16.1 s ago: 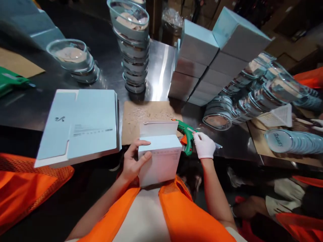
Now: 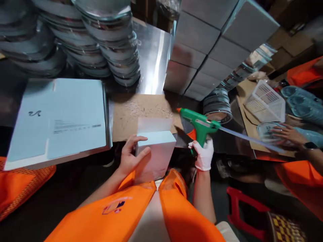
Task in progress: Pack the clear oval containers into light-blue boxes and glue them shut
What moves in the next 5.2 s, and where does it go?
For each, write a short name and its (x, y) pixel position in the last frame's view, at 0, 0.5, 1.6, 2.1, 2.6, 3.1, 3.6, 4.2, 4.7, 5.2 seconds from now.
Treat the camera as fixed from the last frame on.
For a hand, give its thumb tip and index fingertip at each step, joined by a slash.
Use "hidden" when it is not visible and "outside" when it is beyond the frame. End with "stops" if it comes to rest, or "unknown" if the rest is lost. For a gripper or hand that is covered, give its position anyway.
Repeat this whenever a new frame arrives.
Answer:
green hot glue gun: (200, 125) (179, 153) (189, 127) stops
light-blue box: (154, 153) (164, 152) (164, 157) (160, 165) (173, 151) (164, 157) (159, 150) (167, 152) (161, 151) (167, 154)
clear oval container set: (218, 109) (218, 109) (218, 109) (218, 109) (218, 109) (217, 107) (216, 113) (222, 128) (161, 154) hidden
left hand: (148, 146)/(146, 141) (164, 148)/(163, 142) (155, 151)/(153, 145) (151, 147)/(148, 147) (148, 153)/(133, 143) (154, 168)/(151, 140) (154, 159)/(141, 137) (157, 174)/(154, 139) (145, 168)/(140, 135) (154, 165)/(148, 143)
right hand: (192, 138)/(198, 139) (174, 161)/(176, 160) (180, 134)/(180, 128) (174, 154)/(171, 148) (186, 173)/(182, 170) (215, 115)/(220, 104) (212, 116)/(221, 106) (242, 121)/(228, 113) (201, 174)/(198, 141) (186, 149)/(189, 142)

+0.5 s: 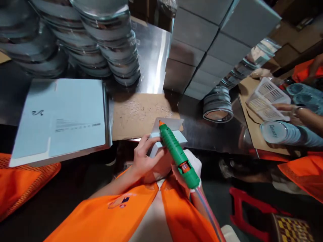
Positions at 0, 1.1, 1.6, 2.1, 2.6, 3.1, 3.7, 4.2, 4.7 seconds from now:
green hot glue gun: (177, 152) (187, 126) stops
light-blue box: (163, 151) (162, 156) (157, 164) (171, 150) (162, 156) (158, 149) (166, 151) (159, 150) (164, 153)
clear oval container set: (218, 109) (218, 109) (218, 109) (218, 109) (217, 106) (217, 113) (221, 128) (159, 153) hidden
left hand: (162, 147)/(161, 141) (153, 149)/(151, 144) (149, 146)/(147, 146) (146, 152)/(130, 141) (152, 167)/(150, 139) (152, 158)/(140, 136) (154, 172)/(152, 138) (142, 166)/(139, 134) (151, 164)/(145, 142)
right hand: (172, 160)/(174, 159) (179, 133)/(179, 127) (172, 153)/(169, 147) (184, 172)/(180, 170) (215, 115)/(220, 104) (213, 115)/(221, 106) (242, 120)/(227, 113) (199, 174)/(197, 141) (184, 149)/(187, 141)

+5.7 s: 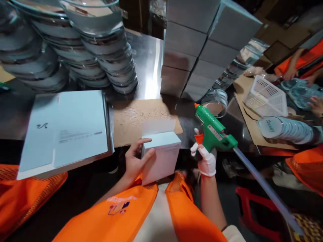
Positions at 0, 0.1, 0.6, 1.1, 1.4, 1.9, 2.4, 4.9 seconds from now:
green hot glue gun: (213, 130) (210, 140) (178, 151) (189, 130) (186, 130) stops
light-blue box: (160, 155) (163, 156) (161, 153) (160, 157) (162, 159) (160, 164) (162, 150) (160, 82)
left hand: (153, 150)/(149, 144) (158, 150)/(154, 143) (161, 152)/(158, 146) (148, 155)/(145, 147) (150, 157)/(148, 149) (150, 155)/(148, 148) (153, 158)/(146, 134) (56, 113)/(50, 115)
right hand: (196, 145)/(195, 150) (194, 151)/(190, 151) (174, 159)/(177, 162) (188, 131)/(182, 140) (187, 132)/(188, 130) (175, 166)/(168, 149) (179, 139)/(183, 120) unknown

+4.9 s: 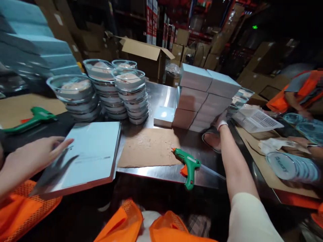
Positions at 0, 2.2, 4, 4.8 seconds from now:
green hot glue gun: (188, 162) (188, 162) (187, 171) (184, 155)
light-blue box: (83, 155) (160, 185) (158, 182) (161, 189)
left hand: (80, 136)/(74, 138) (145, 204)/(147, 188) (153, 177)/(149, 169) (156, 185)/(152, 175)

